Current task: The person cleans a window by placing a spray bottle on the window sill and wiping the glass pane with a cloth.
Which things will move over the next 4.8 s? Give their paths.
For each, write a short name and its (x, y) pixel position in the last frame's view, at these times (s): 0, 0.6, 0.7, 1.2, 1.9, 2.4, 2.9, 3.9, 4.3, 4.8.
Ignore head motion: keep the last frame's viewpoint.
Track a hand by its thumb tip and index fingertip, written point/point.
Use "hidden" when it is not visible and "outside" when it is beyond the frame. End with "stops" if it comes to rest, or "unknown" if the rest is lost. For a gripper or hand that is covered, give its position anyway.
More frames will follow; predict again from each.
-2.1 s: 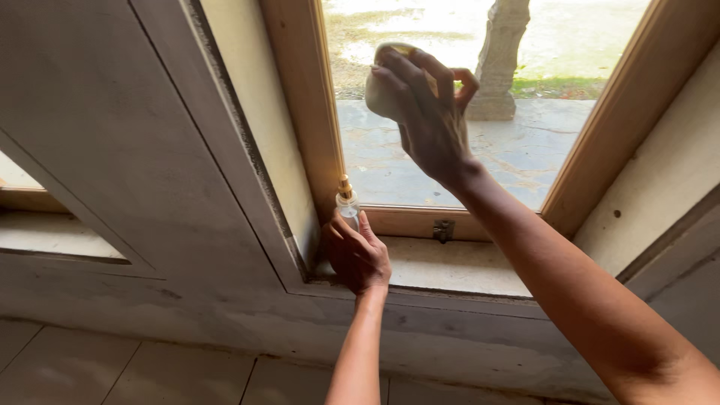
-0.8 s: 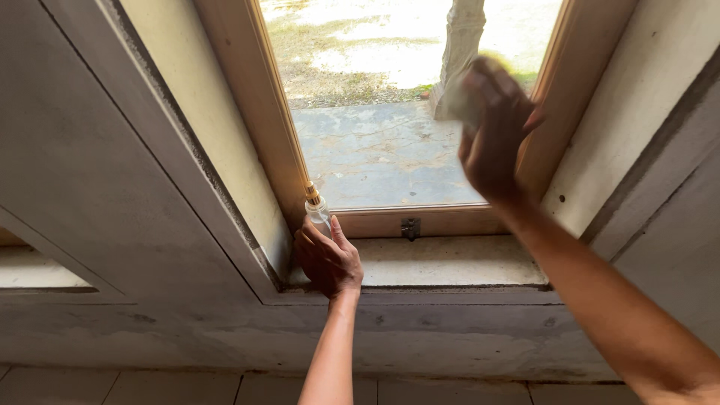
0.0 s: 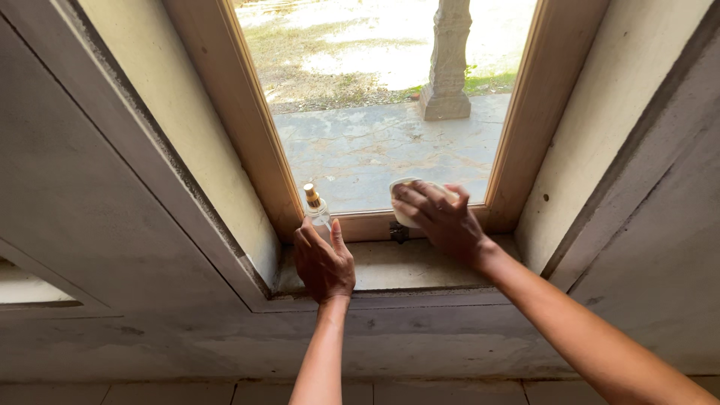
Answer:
clear spray bottle with gold nozzle: (319, 220) (319, 219) (321, 218) (322, 217) (328, 222) (313, 203) (328, 172) (318, 147) (290, 139) (279, 169)
pale wadded cloth: (414, 201) (429, 187) (444, 148) (384, 196) (404, 182) (399, 189) (399, 195) (404, 103) (449, 85) (437, 71)
left hand: (336, 220)/(310, 216) (335, 219)/(310, 217) (336, 219)/(311, 216) (336, 218)/(311, 213) (348, 216)/(313, 208) (326, 197)/(296, 175) (336, 155)/(316, 125) (328, 127)/(302, 93) (297, 123)/(268, 89) (284, 152)/(258, 124)
right hand: (421, 201)/(398, 195) (431, 191)/(417, 181) (444, 161)/(434, 147) (396, 199)/(371, 193) (406, 197)/(390, 180) (401, 204)/(382, 188) (398, 207)/(382, 194) (401, 123)/(394, 103) (438, 110)/(449, 72) (432, 86)/(438, 51)

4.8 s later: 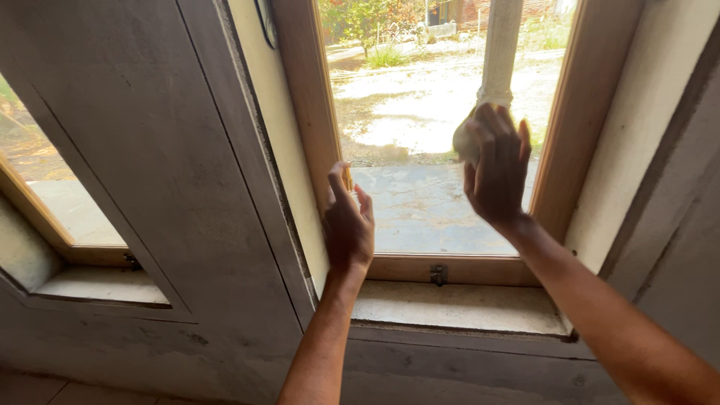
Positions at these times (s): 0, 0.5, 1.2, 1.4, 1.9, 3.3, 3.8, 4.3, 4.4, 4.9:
clear spray bottle with gold nozzle: (352, 196) (358, 171) (368, 175) (362, 162) (352, 168) (365, 239) (362, 244) stops
pale wadded cloth: (474, 135) (452, 107) (414, 166) (445, 115) (436, 156) (404, 160) (424, 149) (388, 214) (408, 190) (388, 209)
left hand: (357, 184)/(342, 163) (362, 167)/(352, 144) (368, 171)/(359, 146) (367, 159)/(356, 132) (357, 162)/(345, 138) (374, 240)/(350, 211) (374, 242)/(344, 223) (373, 242)/(348, 231) (372, 242)/(346, 233) (371, 242)/(347, 237)
right hand: (469, 146)/(475, 122) (456, 116)/(446, 94) (415, 174)/(406, 167) (432, 130)/(424, 129) (430, 170)/(419, 169) (404, 173)/(398, 156) (422, 162)/(419, 144) (399, 213)/(378, 208) (416, 195)/(402, 186) (394, 208)/(377, 198)

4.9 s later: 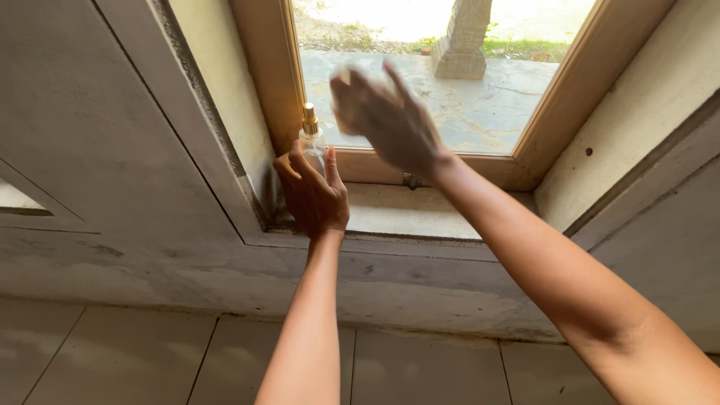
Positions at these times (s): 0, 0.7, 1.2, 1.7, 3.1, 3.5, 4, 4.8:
clear spray bottle with gold nozzle: (313, 146) (312, 147) (318, 149) (318, 152) (322, 167) stops
pale wadded cloth: (353, 101) (349, 95) (369, 87) (389, 80) (351, 67) outside outside (324, 61)
left hand: (330, 148)/(297, 140) (329, 147)/(296, 138) (334, 153)/(304, 143) (340, 153)/(302, 157) (278, 47)/outside (290, 48)/outside (279, 42)/outside (272, 43)/outside
right hand: (362, 101)/(339, 84) (367, 88)/(342, 72) outside (386, 100)/(365, 84) (356, 78)/(329, 60) outside outside (337, 64)/(310, 58)

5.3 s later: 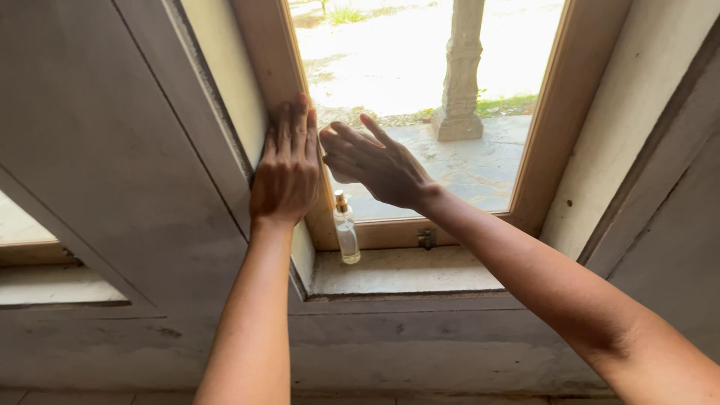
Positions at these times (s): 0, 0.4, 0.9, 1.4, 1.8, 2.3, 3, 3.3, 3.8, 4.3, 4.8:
pale wadded cloth: (340, 152) (377, 76) (389, 59) (376, 83) (359, 163) (357, 121) (346, 149) (382, 83) (361, 146) (355, 144) (367, 125)
left hand: (309, 146)/(307, 109) (322, 153)/(308, 105) (316, 150)/(308, 105) (306, 144)/(309, 106) (300, 137)/(311, 107) (305, 137)/(312, 105) (302, 136)/(310, 106) (303, 136)/(311, 104) (298, 134)/(310, 105) (313, 143)/(312, 106) (302, 135)/(313, 107)
right hand: (353, 150)/(321, 138) (383, 87)/(369, 67) (380, 76)/(371, 57) (373, 102)/(363, 87) (360, 181)/(340, 166) (363, 125)/(343, 108) (351, 159)/(324, 145) (376, 102)/(364, 81) (368, 145)/(346, 133) (365, 142)/(341, 135) (360, 140)/(354, 126)

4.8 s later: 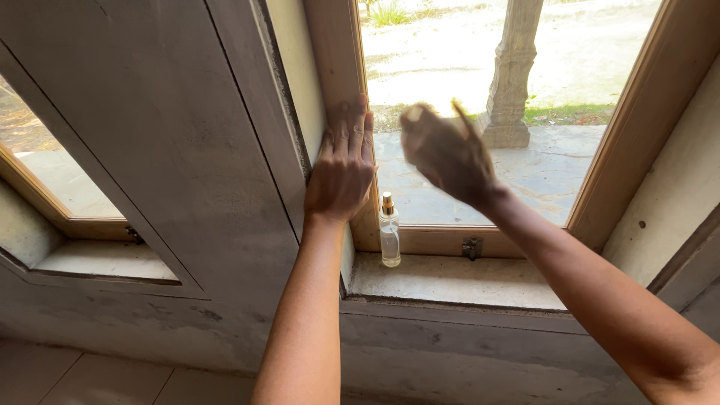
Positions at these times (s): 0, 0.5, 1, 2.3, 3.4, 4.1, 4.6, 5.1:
pale wadded cloth: (420, 132) (415, 160) (415, 170) (425, 146) (403, 150) (417, 132) (405, 154) (408, 136)
left hand: (355, 139)/(368, 112) (355, 138)/(369, 112) (351, 139)/(366, 113) (355, 137)/(367, 110) (353, 138)/(364, 111) (353, 141)/(365, 114) (357, 145)/(363, 106) (356, 149)/(355, 104)
right hand: (412, 147)/(407, 132) (411, 169)/(409, 170) (411, 181)/(410, 177) (423, 150)/(415, 137) (408, 143)/(400, 131) (416, 152)/(404, 138) (410, 161)/(399, 156) (417, 136)/(397, 122)

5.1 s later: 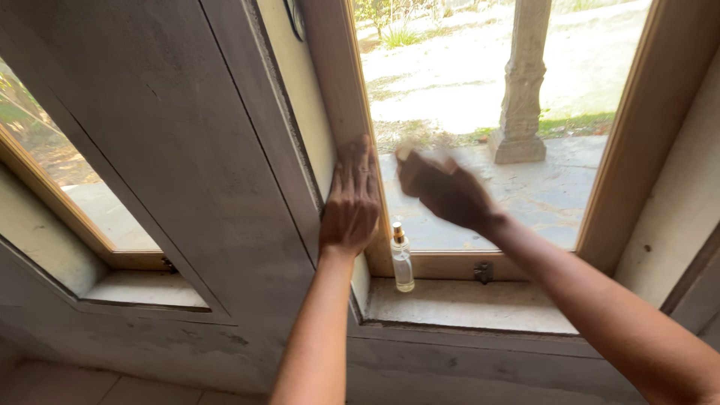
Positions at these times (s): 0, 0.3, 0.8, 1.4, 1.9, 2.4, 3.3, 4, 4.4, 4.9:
pale wadded cloth: (417, 170) (462, 111) (413, 131) (412, 176) (406, 171) (402, 170) (421, 147) (393, 177) (429, 130) (421, 130)
left hand: (369, 183)/(367, 144) (374, 178)/(367, 133) (377, 175)/(361, 125) (372, 174)/(364, 131) (381, 187)/(367, 149) (376, 192)/(368, 156) stops
right hand: (426, 169)/(407, 157) (456, 132)/(443, 118) (410, 148)/(398, 142) (414, 187)/(401, 176) (407, 179)/(395, 167) (402, 182)/(390, 169) (419, 155)/(412, 143) (402, 179)/(382, 167) (420, 144)/(414, 127) (420, 149)/(414, 131)

